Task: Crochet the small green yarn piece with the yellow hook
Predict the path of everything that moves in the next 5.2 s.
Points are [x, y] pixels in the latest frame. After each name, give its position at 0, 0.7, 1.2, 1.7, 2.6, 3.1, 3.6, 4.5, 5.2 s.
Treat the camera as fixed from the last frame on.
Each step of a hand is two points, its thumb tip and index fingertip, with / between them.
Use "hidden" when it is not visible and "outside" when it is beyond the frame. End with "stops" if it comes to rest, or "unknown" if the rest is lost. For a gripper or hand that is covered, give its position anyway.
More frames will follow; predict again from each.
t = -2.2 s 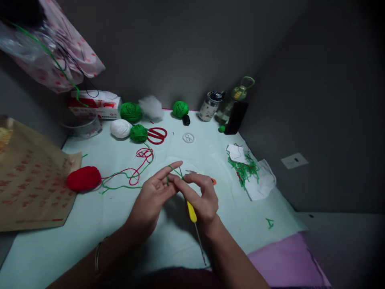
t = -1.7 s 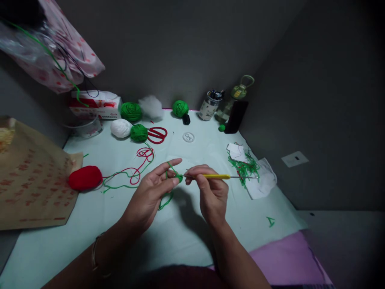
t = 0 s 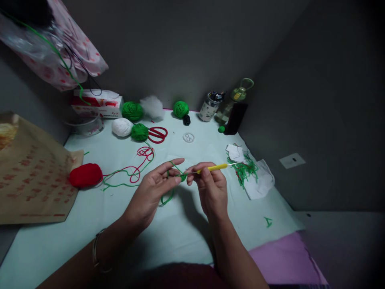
yellow crochet hook: [214, 168] [221, 186] [216, 177] [217, 174] [197, 207] [204, 195] [218, 171] [222, 170] [224, 187]
right hand: [204, 167]/[195, 169] [200, 181]/[190, 176] [199, 172]/[191, 172] [200, 171]/[193, 170] [187, 185]/[179, 177] [188, 181]/[181, 173] [200, 170]/[193, 169] [208, 170]/[199, 171] [200, 179]/[192, 174]

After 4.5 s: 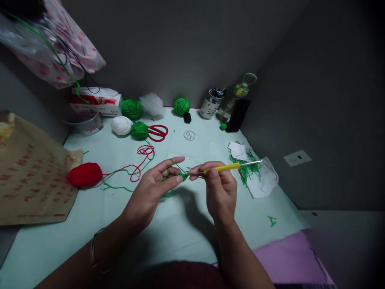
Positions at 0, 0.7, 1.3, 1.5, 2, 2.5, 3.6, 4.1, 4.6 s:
yellow crochet hook: [225, 168] [227, 186] [227, 174] [218, 174] [212, 200] [217, 181] [198, 207] [202, 203] [221, 168]
right hand: [210, 168]/[200, 170] [202, 178]/[193, 172] [204, 172]/[196, 170] [200, 170]/[193, 168] [191, 184]/[182, 176] [193, 177]/[185, 170] [188, 185]/[179, 178] [189, 182]/[182, 174] [204, 168]/[196, 167]

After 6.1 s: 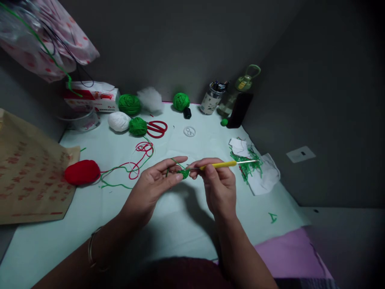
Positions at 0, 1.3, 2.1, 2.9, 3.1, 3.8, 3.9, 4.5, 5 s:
yellow crochet hook: [222, 165] [220, 170] [220, 168] [196, 207] [232, 178] [225, 169] [217, 172] [226, 175] [220, 193]
small green crochet piece: [185, 173] [183, 174] [185, 175] [182, 174] [180, 172] [181, 173] [184, 173] [180, 173] [178, 167]
left hand: [184, 174]/[186, 158] [183, 172]/[184, 155] [188, 176]/[188, 158] [185, 173]/[184, 154] [181, 170]/[184, 155] [181, 171]/[183, 156] [185, 174]/[185, 157] [183, 174]/[182, 157] [181, 169]/[177, 150]
right hand: [205, 165]/[197, 165] [202, 168]/[194, 167] [201, 167]/[193, 166] [187, 183]/[179, 174] [208, 173]/[198, 170] [204, 168]/[196, 167] [197, 169]/[191, 166] [204, 174]/[193, 170] [194, 180]/[185, 174]

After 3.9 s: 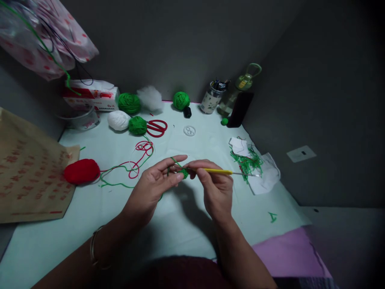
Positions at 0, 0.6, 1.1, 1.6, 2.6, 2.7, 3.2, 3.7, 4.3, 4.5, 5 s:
yellow crochet hook: [218, 171] [227, 174] [221, 192] [230, 177] [201, 193] [205, 192] [230, 168] [222, 163] [229, 170] [228, 173] [215, 198]
small green crochet piece: [184, 173] [181, 173] [178, 166] [178, 169] [179, 170] [181, 174] [179, 171] [183, 174] [181, 174] [180, 173] [185, 176]
left hand: [185, 173]/[186, 157] [183, 174]/[183, 156] [181, 168]/[177, 149] [180, 168]/[184, 156] [183, 169]/[182, 152] [183, 169]/[186, 156] [182, 168]/[184, 156] [184, 172]/[186, 157] [182, 172]/[185, 157] [180, 173]/[183, 158] [185, 171]/[187, 156]
right hand: [198, 168]/[191, 165] [204, 173]/[193, 169] [195, 179]/[186, 173] [206, 172]/[197, 168] [186, 177]/[179, 169] [191, 176]/[183, 168] [210, 165]/[202, 163] [210, 163]/[201, 164] [209, 168]/[198, 169] [205, 172]/[194, 172] [195, 181]/[188, 174]

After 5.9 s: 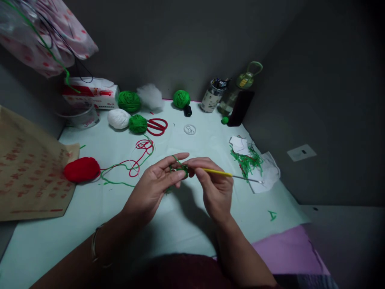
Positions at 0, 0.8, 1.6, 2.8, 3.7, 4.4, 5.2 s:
yellow crochet hook: [217, 173] [231, 179] [200, 198] [201, 159] [213, 167] [219, 161] [204, 201]
small green crochet piece: [183, 171] [181, 170] [179, 170] [174, 166] [178, 173] [185, 169] [176, 172]
left hand: [186, 169]/[188, 154] [185, 170]/[183, 152] [185, 168]/[185, 153] [177, 156]/[174, 159] [180, 161]/[178, 161] [185, 167]/[186, 151] [186, 169]/[186, 153]
right hand: [198, 167]/[192, 165] [205, 175]/[194, 168] [188, 177]/[179, 169] unknown

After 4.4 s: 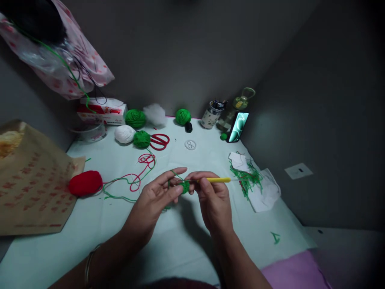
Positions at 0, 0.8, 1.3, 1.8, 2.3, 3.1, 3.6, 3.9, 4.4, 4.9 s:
yellow crochet hook: [217, 180] [203, 219] [198, 217] [219, 178] [200, 220] [225, 180] [221, 178] [206, 227] [199, 227] [199, 225]
small green crochet piece: [185, 186] [176, 189] [180, 186] [186, 186] [182, 187] [180, 183] [183, 190] [180, 184] stops
left hand: [185, 184]/[186, 169] [186, 186]/[186, 170] [184, 184]/[184, 169] [185, 184]/[188, 171] [184, 187]/[183, 168] [181, 182]/[185, 170] [184, 188]/[185, 170] [184, 185]/[180, 165] stops
right hand: [200, 177]/[193, 178] [190, 195]/[181, 188] [188, 192]/[180, 185] [202, 177]/[195, 177] [190, 195]/[180, 188] [204, 180]/[196, 180] [206, 180]/[196, 183] [188, 200]/[179, 193] [187, 198]/[177, 192] [187, 197]/[176, 191]

